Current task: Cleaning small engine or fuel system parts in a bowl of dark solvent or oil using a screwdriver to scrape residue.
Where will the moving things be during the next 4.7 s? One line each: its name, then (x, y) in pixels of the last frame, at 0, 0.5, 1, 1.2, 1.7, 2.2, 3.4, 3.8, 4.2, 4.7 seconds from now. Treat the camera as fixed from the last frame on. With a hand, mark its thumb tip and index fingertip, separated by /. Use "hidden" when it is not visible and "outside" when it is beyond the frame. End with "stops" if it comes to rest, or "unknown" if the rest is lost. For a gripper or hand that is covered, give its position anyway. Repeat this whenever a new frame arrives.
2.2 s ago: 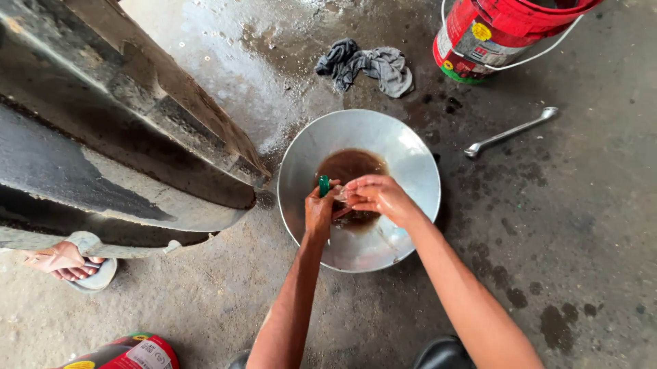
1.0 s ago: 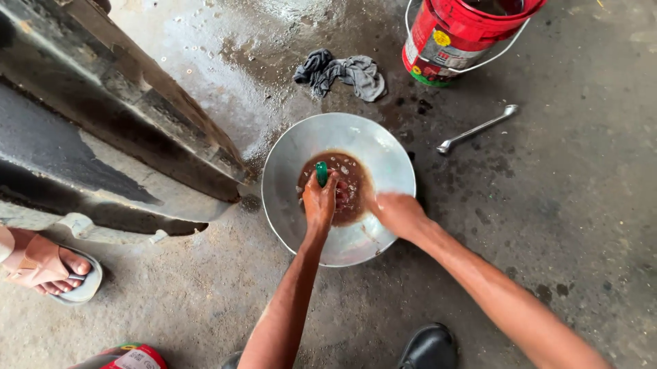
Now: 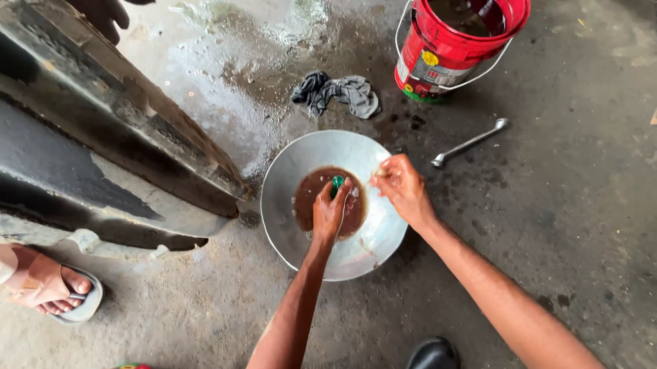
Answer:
green-handled screwdriver: (337, 191) (335, 186) (351, 202) (351, 203) (343, 200) (360, 212) (495, 240) (470, 239) (474, 215) (538, 231)
small mesh filter: (378, 177) (377, 204) (374, 187) (371, 192) (373, 217) (383, 198) (523, 264) (493, 255) (476, 246) hidden
small grey metal filter cup: hidden hidden hidden hidden hidden hidden outside (522, 254) (486, 258) outside
left hand: (348, 179)/(345, 185) (346, 178)/(342, 185) (356, 182)/(356, 188) (358, 182)/(358, 191) (346, 179)/(347, 187) (366, 194)/(370, 194) (540, 249)/(536, 241) (514, 243)/(516, 231) (509, 216)/(496, 218) (575, 244)/(560, 242)
right hand: (375, 180)/(383, 171) (374, 205)/(374, 191) (375, 194)/(373, 182) (372, 200)/(373, 183) (377, 222)/(378, 207) (385, 207)/(387, 191) outside (548, 262)/(540, 245) (495, 268)/(497, 244) outside

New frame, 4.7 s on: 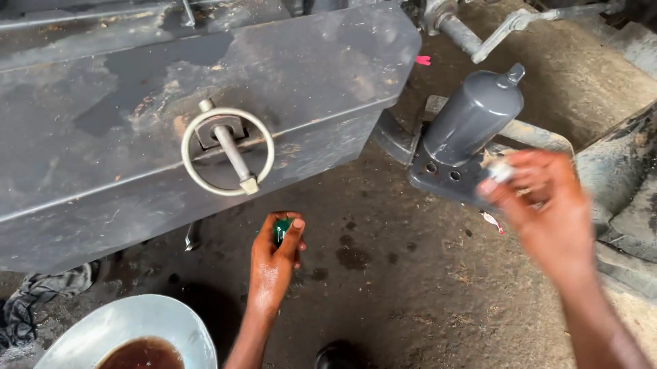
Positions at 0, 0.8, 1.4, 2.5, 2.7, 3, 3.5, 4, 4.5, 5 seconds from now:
green-handled screwdriver: (280, 234) (253, 247) (233, 256) (173, 345) (167, 347) (165, 351) (171, 345) (176, 367) outside outside
wide metal bowl: (128, 354) (128, 354) (128, 354) outside outside (164, 368) (170, 362) stops
small grey metal filter cup: (500, 172) (482, 160) hidden hidden hidden hidden hidden hidden hidden hidden
small dark metal fitting: (174, 279) (174, 279) (174, 279) (174, 279) (174, 279) (174, 279) (174, 279) (161, 291) outside hidden
left hand: (299, 220)/(302, 221) (271, 231)/(274, 236) (247, 245)/(240, 245) (208, 341)/(210, 317) (203, 346)/(205, 319) (205, 344)/(198, 317) (179, 330)/(177, 328) (170, 343)/(176, 343) (194, 354)/(201, 354) (197, 352)/(204, 351)
right hand: (481, 188)/(502, 168) (495, 150)/(494, 147) unknown

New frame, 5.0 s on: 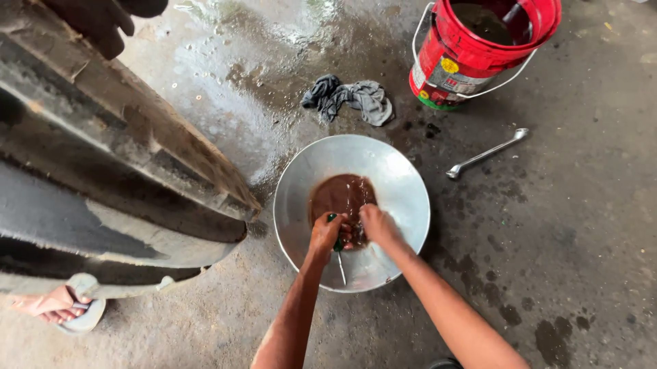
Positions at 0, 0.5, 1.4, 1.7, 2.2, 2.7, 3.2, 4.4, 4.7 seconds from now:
green-handled screwdriver: (337, 244) (336, 242) (337, 238) (336, 235) stops
small dark metal fitting: hidden hidden hidden hidden (370, 212) (374, 204) hidden (402, 194) (372, 219)
left hand: (343, 214)/(344, 217) (341, 212)/(342, 215) (342, 210)/(343, 213) (340, 206)/(341, 209) (339, 204)/(341, 207) (341, 204)/(342, 207) (340, 204)/(341, 209) (344, 200)/(344, 202) (343, 200)/(343, 201)
right hand: (361, 212)/(362, 215) (365, 217)/(366, 214) (367, 212)/(372, 203) (369, 223)/(368, 208) (372, 191)/(368, 209) (366, 209)/(371, 204) (370, 223)/(369, 214) (394, 178)/(390, 199) (363, 221)/(365, 217)

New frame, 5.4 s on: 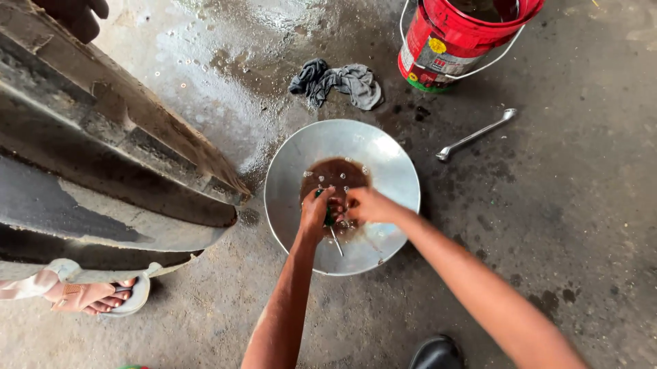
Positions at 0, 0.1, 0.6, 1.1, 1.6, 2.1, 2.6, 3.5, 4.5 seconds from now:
green-handled screwdriver: (328, 218) (328, 218) (337, 213) (339, 209) (346, 207) (339, 208) (346, 203) (346, 207) outside
wide metal bowl: (342, 198) (342, 198) (342, 198) (342, 198) (342, 198) (342, 198) (342, 198) (331, 206) outside
small dark metal fitting: (350, 204) (356, 195) (405, 166) (444, 144) (474, 127) (479, 103) (482, 101) (482, 101) hidden
silver ring wrench: (476, 134) (476, 134) (476, 134) (476, 134) (476, 134) (476, 134) (471, 128) (581, 67) hidden
left hand: (331, 189)/(333, 192) (331, 189)/(333, 192) (336, 181)/(337, 183) (345, 183)/(347, 185) (351, 178)/(354, 180) (343, 177)/(346, 183) (350, 172)/(353, 177) (350, 169)/(353, 174) outside
right hand: (346, 215)/(351, 204) (352, 208)/(356, 199) (373, 193)/(374, 191) (379, 187)/(382, 180) (469, 127)/(474, 126) (482, 108)/(480, 103) (446, 152)/(440, 151) (390, 231)/(384, 229) outside

